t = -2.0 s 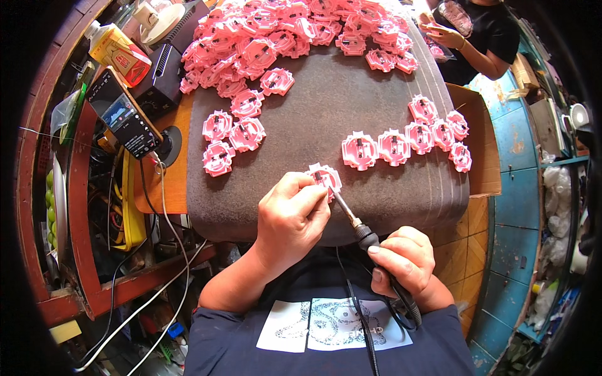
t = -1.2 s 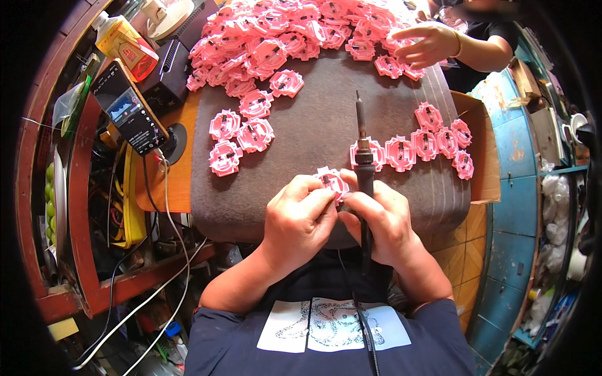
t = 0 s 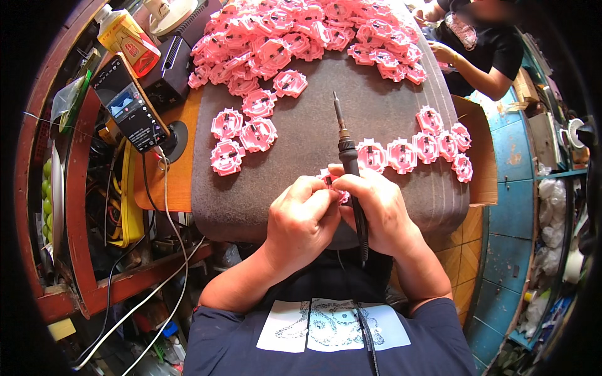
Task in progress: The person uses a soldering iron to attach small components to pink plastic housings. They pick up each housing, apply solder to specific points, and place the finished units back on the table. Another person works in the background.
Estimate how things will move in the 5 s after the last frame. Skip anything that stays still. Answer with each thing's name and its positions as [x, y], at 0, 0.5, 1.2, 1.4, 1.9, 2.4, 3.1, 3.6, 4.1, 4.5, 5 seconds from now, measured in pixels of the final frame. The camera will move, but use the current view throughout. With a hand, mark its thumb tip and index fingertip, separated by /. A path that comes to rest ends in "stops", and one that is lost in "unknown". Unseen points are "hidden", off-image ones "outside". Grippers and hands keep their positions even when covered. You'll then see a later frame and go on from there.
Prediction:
black soldering iron: [348, 152] [349, 148] [404, 152] [364, 154] [360, 157] [362, 150] [363, 168] [372, 217] [369, 233] stops
pink plastic housing: [334, 185] [332, 181] [395, 147] stops
pink plastic housing: [258, 134] [258, 134] [317, 173] [326, 179] stops
left hand: [334, 201]/[335, 194] [311, 191]/[313, 180] [317, 196]/[315, 187] [323, 202]/[324, 189] [324, 205]/[329, 185] [328, 198]/[330, 186] stops
right hand: [339, 209]/[334, 180] [345, 199]/[333, 174] [368, 194]/[381, 173] [344, 200]/[345, 181] [344, 206]/[338, 181] [343, 201]/[342, 171] [338, 213]/[339, 193] [360, 278]/[376, 231] [373, 267]/[373, 246] stops

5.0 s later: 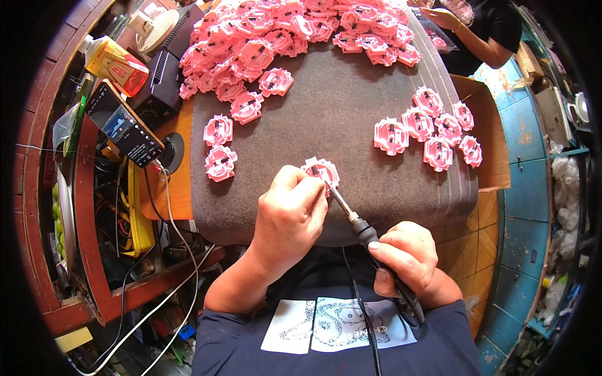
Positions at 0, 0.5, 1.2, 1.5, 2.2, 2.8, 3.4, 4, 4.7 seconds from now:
black soldering iron: [364, 232] [365, 231] [365, 232] [376, 227] [376, 148] [346, 135] [341, 136] [345, 136] [369, 144]
pink plastic housing: [322, 175] [321, 175] [321, 175] [321, 176] [320, 176] [317, 176] [317, 177] [313, 179] [350, 150]
pink plastic housing: [220, 163] [220, 163] [220, 163] [220, 163] [220, 163] [220, 163] [220, 163] [222, 163] [304, 177]
left hand: [320, 192]/[323, 185] [322, 192]/[323, 184] [322, 191]/[324, 185] [321, 191]/[323, 184] [323, 195]/[323, 191] [324, 193]/[326, 184] [325, 191]/[326, 183] [233, 177]/[215, 162] [312, 198]/[304, 173]
right hand: [374, 263]/[370, 244] [374, 263]/[371, 243] [375, 263]/[372, 243] [380, 267]/[383, 240] [342, 208]/[346, 180] [331, 195]/[322, 160] [330, 194]/[320, 164] [333, 195]/[323, 165] [339, 198]/[342, 179]

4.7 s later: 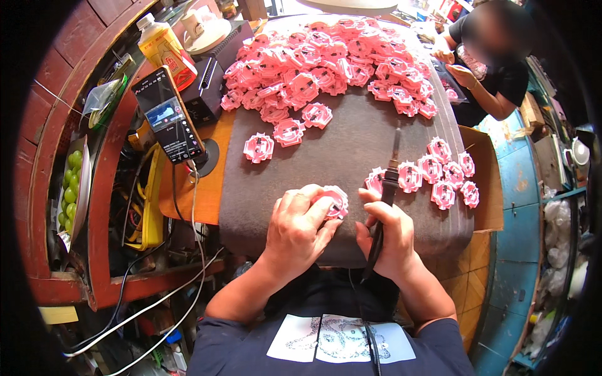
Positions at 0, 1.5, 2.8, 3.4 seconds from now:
black soldering iron: [390, 180] [375, 180] [372, 197] [389, 217]
left hand: [334, 222]/[331, 199] [337, 226]/[342, 210] [339, 222]/[340, 215] [337, 221]/[337, 217]
right hand: [358, 225]/[366, 207] [352, 227]/[349, 202] [347, 245]/[344, 224] [377, 269]/[393, 232]

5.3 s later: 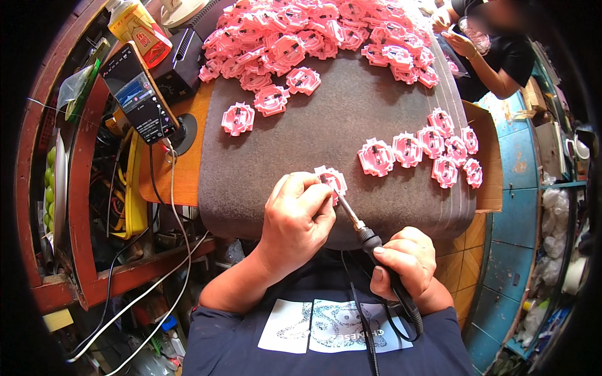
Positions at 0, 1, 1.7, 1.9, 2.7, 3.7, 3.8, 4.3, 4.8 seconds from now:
black soldering iron: [370, 240] [370, 240] [372, 240] [372, 240] [370, 239] [380, 167] [379, 163] [355, 147] [352, 148]
right hand: [370, 262]/[376, 249] [370, 263]/[378, 249] [371, 262]/[378, 248] [370, 262]/[379, 249] [369, 262]/[378, 249] [355, 217]/[356, 195] [352, 215]/[354, 191] [335, 208]/[333, 170] [335, 208]/[331, 170]

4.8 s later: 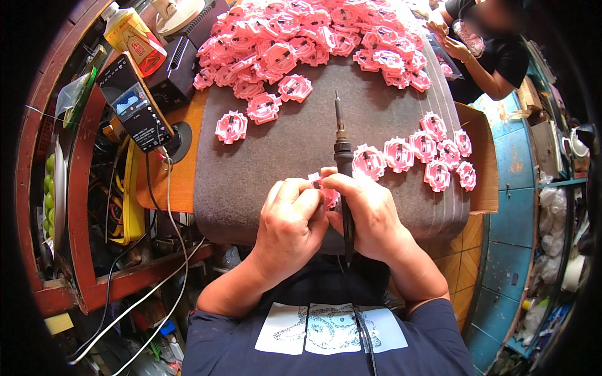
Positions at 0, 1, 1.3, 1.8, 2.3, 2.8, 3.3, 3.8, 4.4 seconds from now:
black soldering iron: [343, 154] [344, 154] [345, 155] [351, 145] [384, 144] [349, 171] [349, 168] [364, 159] [344, 183]
pink plastic housing: [325, 192] [325, 191] [326, 192] [325, 178] [344, 162] stops
pink plastic housing: [264, 108] [264, 108] [264, 108] [266, 105] [295, 164] [310, 195] stops
left hand: [318, 208]/[320, 197] [317, 207]/[320, 196] [317, 205]/[320, 196] [270, 125]/[267, 110] [294, 187]/[292, 154] [298, 217]/[317, 189] [314, 216]/[317, 200] [316, 209]/[315, 200] [311, 212]/[311, 203]
right hand: [327, 214]/[322, 177] [328, 213]/[322, 178] [327, 213]/[322, 178] [336, 196]/[329, 164] [347, 195]/[353, 164] [319, 218]/[316, 195] [322, 211]/[324, 197] [330, 207]/[337, 185] [320, 230]/[312, 210]

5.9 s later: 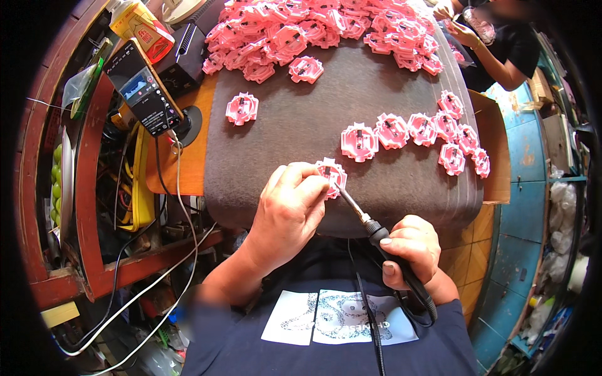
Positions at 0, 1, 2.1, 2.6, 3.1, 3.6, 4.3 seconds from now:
black soldering iron: [376, 231] [372, 233] [386, 224] [375, 188] [326, 153] [328, 150] [355, 151]
pink plastic housing: [330, 178] hidden [331, 177] [330, 178] [310, 170] [312, 169] [329, 178]
right hand: [372, 261]/[381, 243] [372, 256]/[376, 243] [378, 256]/[391, 236] [355, 236]/[352, 215] [316, 205]/[315, 170] [317, 202]/[314, 163] [331, 203]/[334, 167]

